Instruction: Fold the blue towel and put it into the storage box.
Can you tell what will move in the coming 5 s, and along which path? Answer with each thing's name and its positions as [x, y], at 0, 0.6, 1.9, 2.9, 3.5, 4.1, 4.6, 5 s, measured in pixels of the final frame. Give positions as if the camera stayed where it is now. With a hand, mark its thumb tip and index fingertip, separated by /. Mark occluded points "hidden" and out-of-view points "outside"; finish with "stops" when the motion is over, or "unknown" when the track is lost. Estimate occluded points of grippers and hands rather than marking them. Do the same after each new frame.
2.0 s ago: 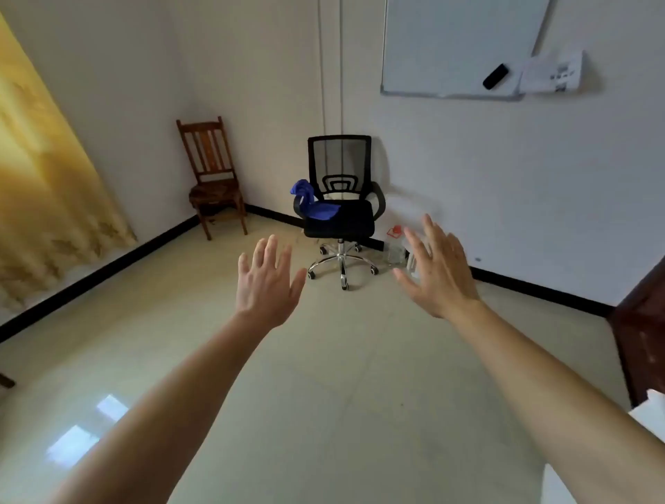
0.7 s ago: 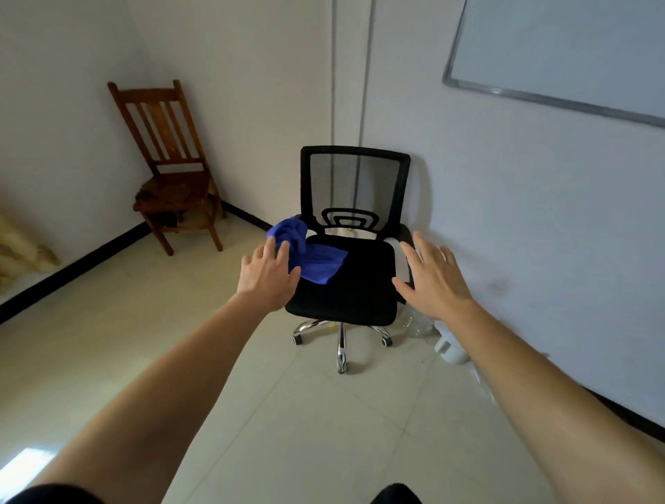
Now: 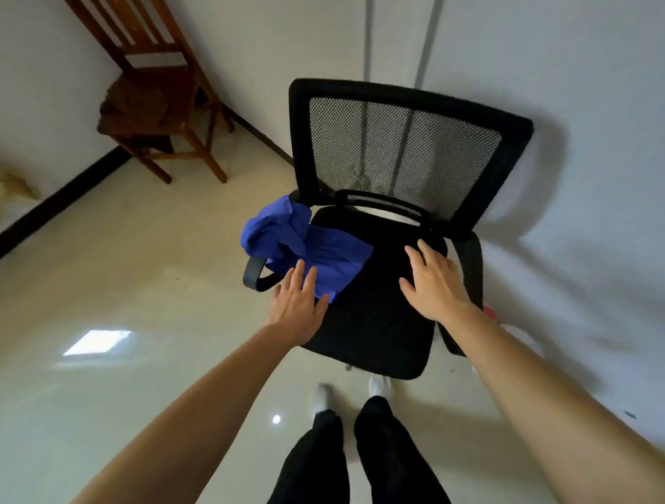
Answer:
blue towel: [304, 245] [298, 252] [355, 115] [308, 420] [370, 287] [366, 362] [329, 404] [343, 369]
left hand: [327, 291]/[311, 263] [328, 308]/[323, 296] outside/[219, 6] outside/[8, 218] outside/[155, 17] [212, 315]/[223, 324] [249, 434]/[239, 439] [254, 392]/[262, 389]
right hand: [401, 276]/[411, 242] [367, 286]/[357, 259] [518, 12]/outside outside outside [528, 435]/[508, 427] [395, 501]/outside [412, 445]/[412, 432]

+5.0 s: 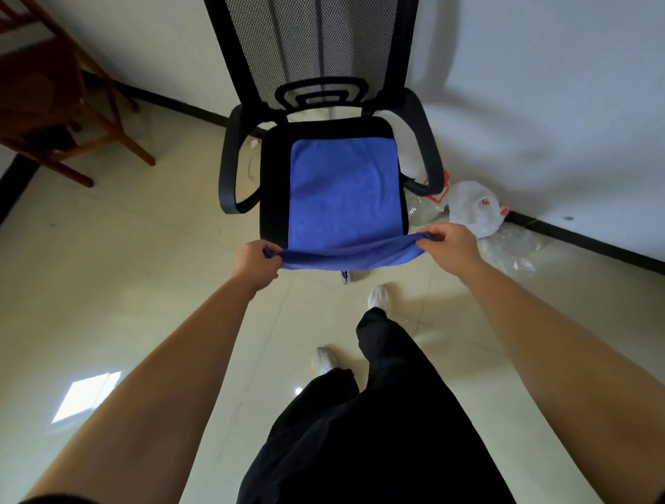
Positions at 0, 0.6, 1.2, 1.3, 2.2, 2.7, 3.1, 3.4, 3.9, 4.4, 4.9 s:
blue towel: [345, 206] [349, 171] [344, 188] [345, 189] [344, 184] [344, 194] [343, 182] [343, 175] [342, 174] [341, 177] [345, 179]
left hand: [276, 262]/[282, 256] [289, 149]/[289, 143] [292, 138]/[287, 139] [291, 140]/[285, 141] [296, 225]/[291, 240] [286, 239]/[281, 243] [285, 204]/[283, 203] [289, 155]/[292, 158] [302, 173]/[286, 176] [295, 180]/[279, 179] [345, 204]/[341, 162]
right hand: [420, 242]/[417, 236] [401, 140]/[396, 140] [396, 138]/[397, 140] [393, 137]/[397, 141] [392, 218]/[405, 235] [397, 227]/[404, 236] [398, 196]/[400, 196] [394, 156]/[391, 156] [380, 162]/[398, 177] [378, 164]/[393, 181] [377, 161]/[393, 179]

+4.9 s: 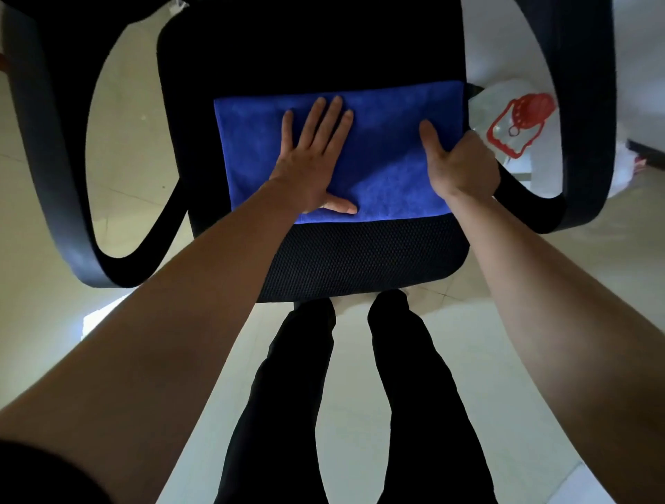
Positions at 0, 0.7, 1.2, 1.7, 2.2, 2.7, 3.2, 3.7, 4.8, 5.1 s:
blue towel: [351, 156] [289, 155] [269, 163] [284, 160] [271, 175] outside hidden hidden outside outside
left hand: [353, 213]/[341, 113] [189, 149]/[196, 152] [185, 143]/[192, 148] [253, 160]/[213, 139] [182, 127]/[224, 152] unknown
right hand: [423, 118]/[451, 150] [305, 130]/[321, 111] [282, 159]/[275, 147] [312, 170]/[349, 133] [309, 128]/[313, 175] unknown

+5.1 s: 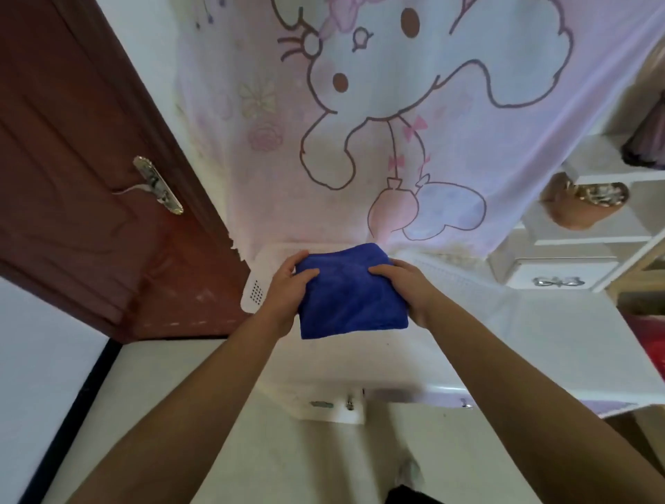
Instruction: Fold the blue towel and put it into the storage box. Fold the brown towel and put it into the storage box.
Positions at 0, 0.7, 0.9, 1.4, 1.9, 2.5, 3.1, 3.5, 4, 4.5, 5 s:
blue towel: [348, 292] [304, 283] [305, 292] [303, 290] [305, 296] [305, 296] [305, 296] hidden hidden hidden hidden
left hand: [316, 272]/[313, 253] [276, 275]/[282, 259] [283, 288]/[281, 272] [287, 298]/[291, 261] [275, 311]/[291, 269] [288, 206]/[285, 185] [459, 150]/[472, 92] unknown
right hand: [368, 266]/[370, 262] [317, 274]/[332, 268] [319, 293]/[336, 290] [308, 297]/[312, 263] [311, 311]/[316, 268] [330, 209]/[344, 191] [543, 219]/[659, 165] unknown

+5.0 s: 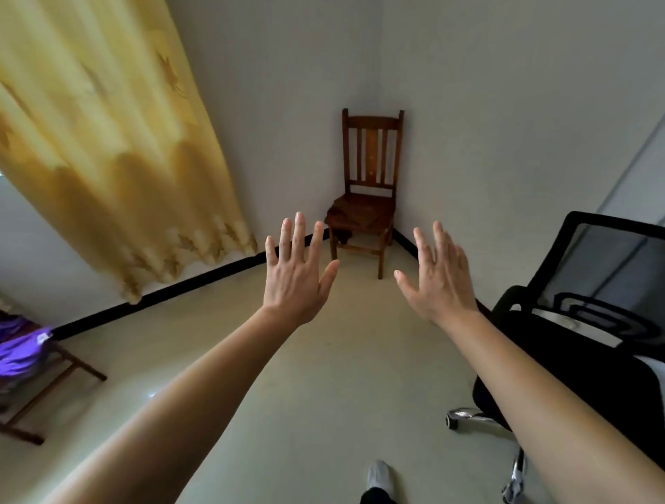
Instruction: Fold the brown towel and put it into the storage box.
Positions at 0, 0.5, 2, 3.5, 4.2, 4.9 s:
brown towel: [354, 215] [354, 215] [354, 215] [358, 208] [355, 153] [353, 115]
left hand: [333, 261]/[314, 225] [336, 167]/[324, 148] [352, 189]/[349, 187] [363, 204]/[362, 209] [360, 139]/[360, 142] [338, 84]/[342, 88]
right hand: [399, 271]/[422, 230] [376, 179]/[391, 153] [367, 201]/[374, 197] [374, 210]/[378, 213] [371, 149]/[371, 150] [378, 108]/[382, 112]

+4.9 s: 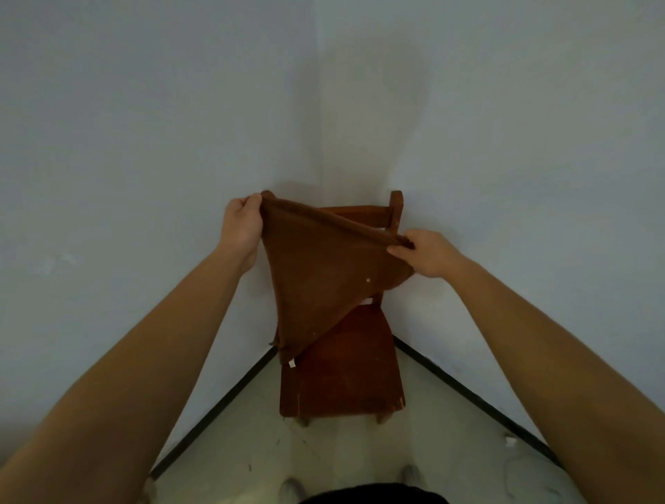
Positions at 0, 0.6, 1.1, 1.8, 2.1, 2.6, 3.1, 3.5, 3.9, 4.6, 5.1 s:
brown towel: [322, 268] [348, 313] [341, 283] [334, 245] [341, 314] [335, 394] [348, 408] [338, 366] [335, 353] [333, 351] [335, 358]
left hand: [259, 196]/[272, 202] [271, 243]/[265, 232] [250, 180]/[242, 192] [253, 181]/[245, 189] [279, 297]/[274, 306] [287, 436]/[281, 446] [296, 457]/[290, 464] [284, 362]/[284, 362] [290, 323]/[290, 323] [310, 377]/[302, 375] [300, 418]/[305, 406]
right hand: [387, 246]/[398, 255] [425, 267]/[428, 262] [433, 190]/[438, 194] [439, 191]/[442, 190] [427, 294]/[425, 300] [422, 437]/[426, 441] [426, 447]/[428, 449] [393, 353]/[392, 351] [376, 314]/[375, 314] [368, 371]/[371, 363] [387, 408]/[379, 397]

